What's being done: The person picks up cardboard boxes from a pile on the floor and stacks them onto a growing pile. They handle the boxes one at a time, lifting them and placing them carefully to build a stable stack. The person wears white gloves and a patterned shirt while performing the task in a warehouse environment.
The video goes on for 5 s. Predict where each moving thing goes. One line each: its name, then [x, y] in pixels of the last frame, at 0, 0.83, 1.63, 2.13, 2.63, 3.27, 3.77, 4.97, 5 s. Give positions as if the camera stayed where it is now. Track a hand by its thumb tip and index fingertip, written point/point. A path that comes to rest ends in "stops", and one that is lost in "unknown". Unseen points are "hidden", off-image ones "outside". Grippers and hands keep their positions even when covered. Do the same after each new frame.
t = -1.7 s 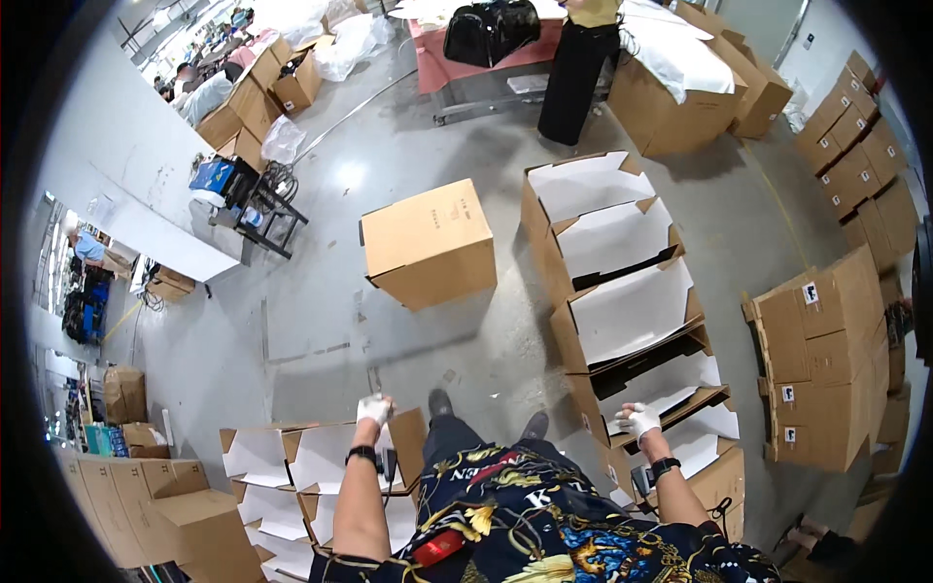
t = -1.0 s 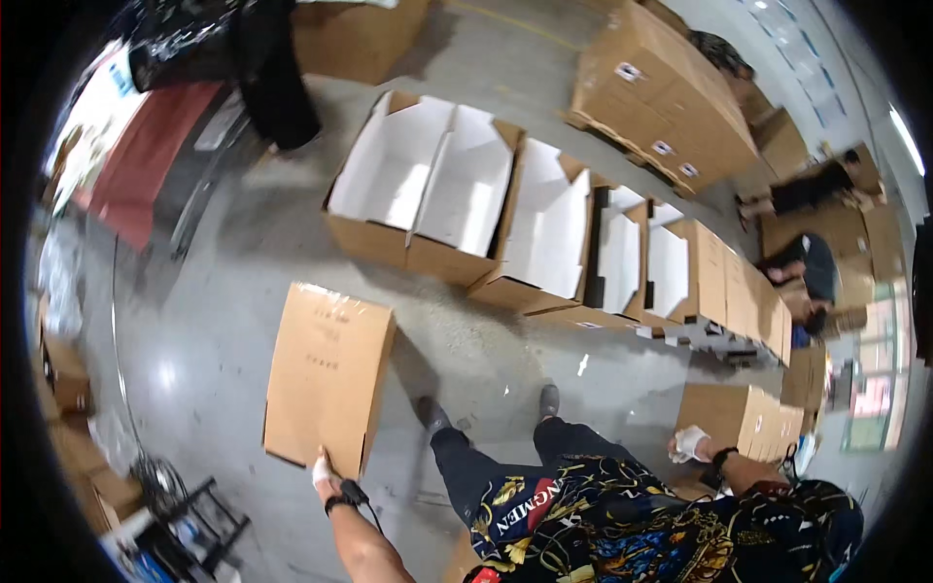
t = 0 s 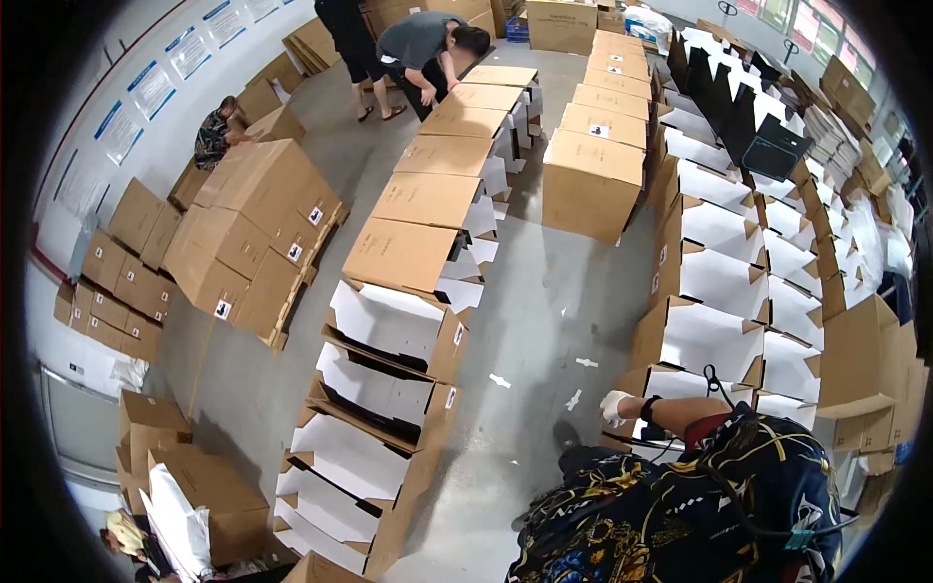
brown cardboard box: [321, 571] [322, 187] [561, 65] [585, 33] [596, 31] [600, 24] [589, 10] [509, 67] [509, 67]
left hand: [271, 576]/[274, 564] [234, 161]/[241, 159] outside [612, 43]/[617, 49] [627, 75]/[635, 76] [509, 91]/[509, 93] [476, 126]/[476, 130] [495, 100]/[483, 94] [495, 100]/[483, 95]
right hand: [605, 422]/[603, 422] [551, 316]/[548, 314] [598, 60]/[594, 58] [626, 53]/[621, 62] [654, 69]/[657, 77] [670, 28]/[678, 36] outside [535, 72]/[538, 74] [535, 70]/[537, 72]

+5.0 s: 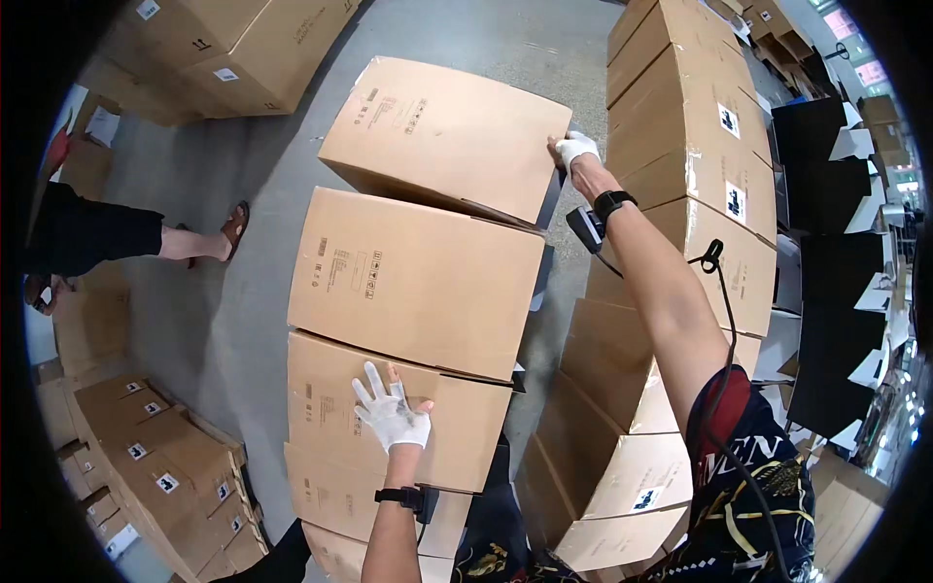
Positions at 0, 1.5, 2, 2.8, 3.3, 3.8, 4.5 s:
brown cardboard box: [612, 539] [612, 539] [613, 535] outside hidden outside [458, 43]
left hand: [429, 407]/[385, 368] [437, 399]/[424, 380] [556, 516]/[548, 504] [528, 463]/[523, 452] [376, 391]/[385, 392] [425, 428]/[395, 406] [438, 430]/[391, 420]
right hand: [537, 147]/[540, 145] [625, 535]/[625, 526] [657, 531]/[666, 519] unknown

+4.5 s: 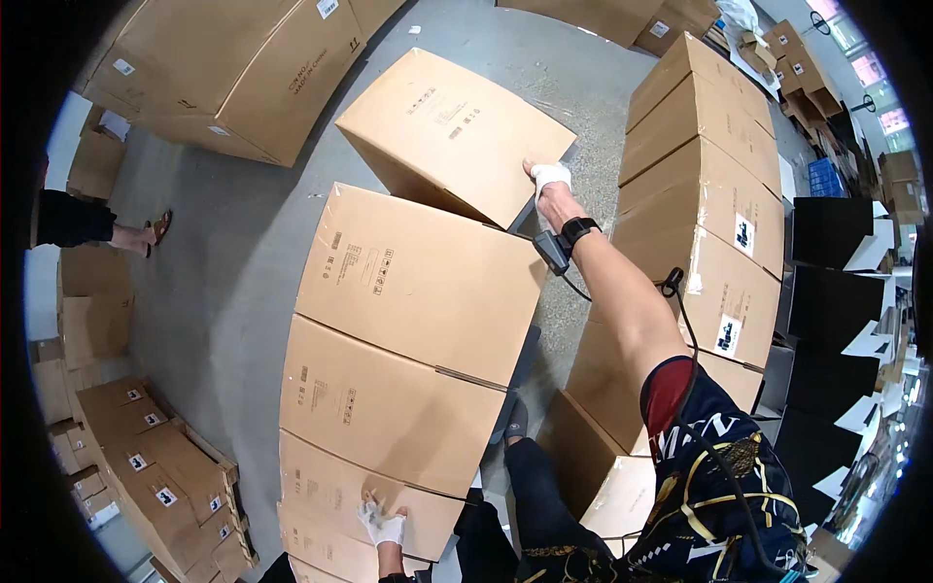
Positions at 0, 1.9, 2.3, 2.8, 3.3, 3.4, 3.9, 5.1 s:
brown cardboard box: [455, 134] [484, 144] stops
cardboard box with white label: [612, 488] [571, 551] [583, 576] outside outside [771, 558] [771, 561] outside
left hand: [405, 507]/[367, 491] [374, 483]/[350, 457] [382, 481]/[364, 460] [372, 454]/[367, 444] [566, 525]/[568, 498] [588, 523]/[591, 489] [554, 509]/[555, 468] [396, 502]/[367, 486]
right hand: [533, 156]/[538, 149] [645, 551]/[658, 542] outside outside unknown

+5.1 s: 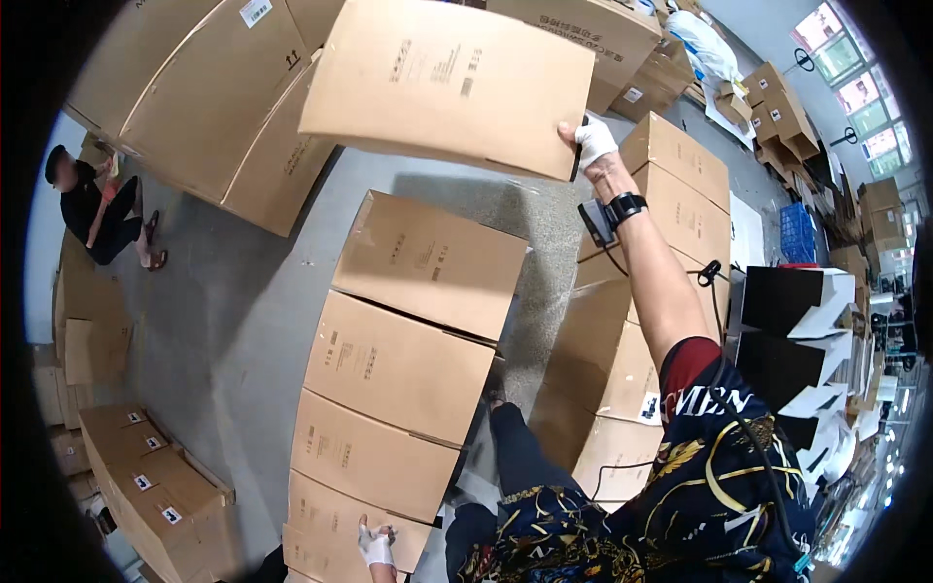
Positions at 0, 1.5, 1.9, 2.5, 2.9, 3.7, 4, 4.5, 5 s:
cardboard box with white label: [452, 85] [476, 176] stops
brown cardboard box: [612, 459] [612, 459] [612, 459] [612, 459] [648, 521] [642, 529] [603, 533] [599, 566] outside
brown cardboard box: [630, 498] [630, 498] [630, 498] [630, 498] [638, 461] [633, 469] [618, 466] [611, 502] [617, 516]
left hand: [383, 527]/[360, 516] [377, 512]/[375, 502] [398, 514]/[396, 501] [423, 505]/[422, 497] [406, 496]/[404, 491] [444, 489]/[443, 484] [526, 486]/[516, 476] [508, 527]/[508, 515] [505, 529]/[509, 516]
right hand: [562, 129]/[561, 115] [632, 543]/[632, 540] [636, 519]/[651, 514] [645, 500]/[660, 480] [650, 496]/[659, 482] [640, 509]/[647, 495] [642, 510]/[648, 497] [644, 550]/[651, 540] [643, 560]/[656, 544]

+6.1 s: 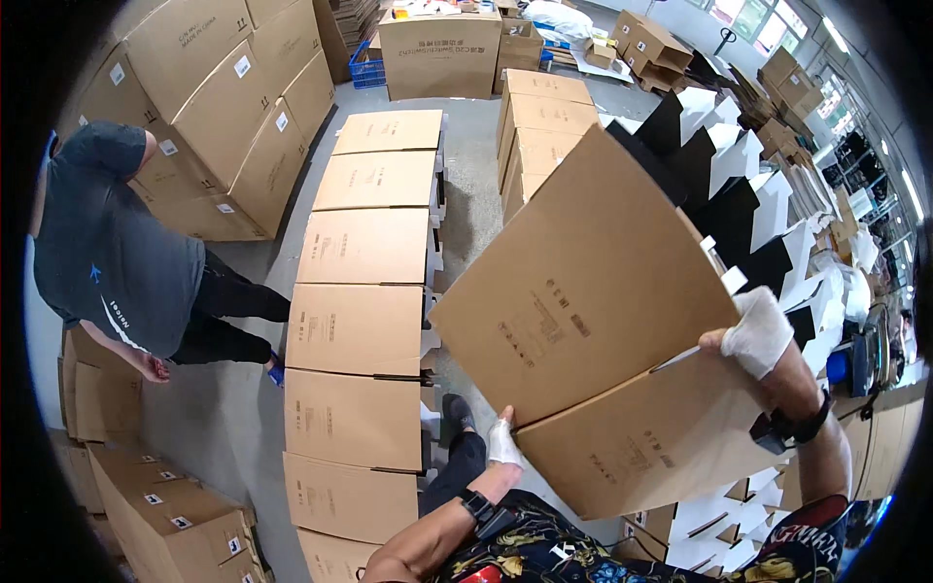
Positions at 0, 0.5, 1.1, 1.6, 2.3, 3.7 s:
brown cardboard box: [649, 434] [685, 140] outside outside [425, 87] [419, 98]
brown cardboard box: [583, 277] [617, 79] [460, 1] outside [433, 61] [422, 74]
left hand: [509, 408]/[519, 403] [559, 196]/[570, 208] [465, 55]/[475, 57] outside/[353, 5] [380, 82]/[370, 86] [379, 96]/[370, 100]
right hand: [708, 344]/[714, 320] [764, 67]/[773, 44] outside outside [466, 79]/[465, 80] [458, 91]/[458, 94]

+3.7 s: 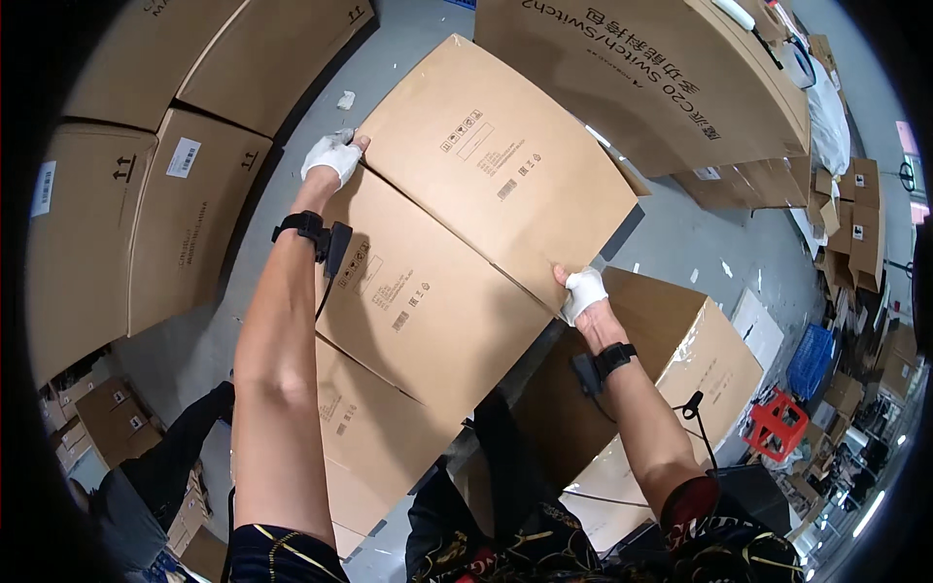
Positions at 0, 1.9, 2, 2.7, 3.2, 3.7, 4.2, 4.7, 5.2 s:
brown cardboard box: [423, 306] hidden hidden [417, 341] stops
brown cardboard box: [496, 168] [544, 215] stops
left hand: [364, 142]/[350, 134] [675, 305]/[670, 297] [680, 297]/[675, 290] [796, 314]/[791, 312] [795, 305]/[791, 303] [805, 342]/[802, 343] [781, 356]/[773, 352] [721, 462]/[715, 455] [711, 487]/[707, 479]
right hand: [558, 267]/[558, 256] [567, 567]/[564, 565] [563, 565]/[561, 562] [537, 463]/[534, 458] [598, 338]/[597, 330] [548, 317]/[552, 312] [536, 348]/[540, 345] [602, 456]/[599, 451] [613, 463]/[613, 461]

